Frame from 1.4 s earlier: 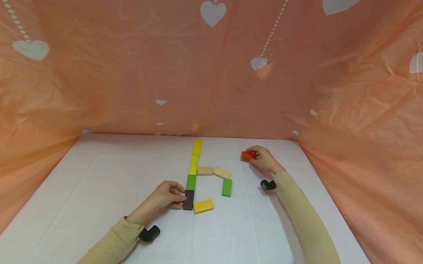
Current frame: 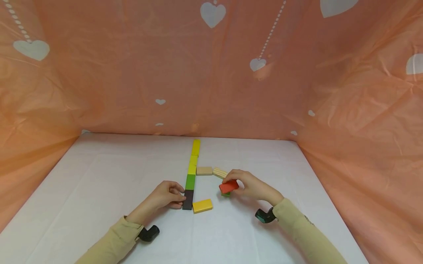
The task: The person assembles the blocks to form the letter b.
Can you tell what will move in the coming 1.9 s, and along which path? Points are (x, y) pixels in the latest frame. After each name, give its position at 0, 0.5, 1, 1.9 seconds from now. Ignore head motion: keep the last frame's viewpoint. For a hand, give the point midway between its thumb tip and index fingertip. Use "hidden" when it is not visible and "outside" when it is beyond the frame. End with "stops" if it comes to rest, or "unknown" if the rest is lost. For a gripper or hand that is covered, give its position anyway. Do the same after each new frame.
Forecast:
red wooden block: (229, 187) (222, 199) (221, 203) (221, 205)
right hand: (224, 189) (219, 201) stops

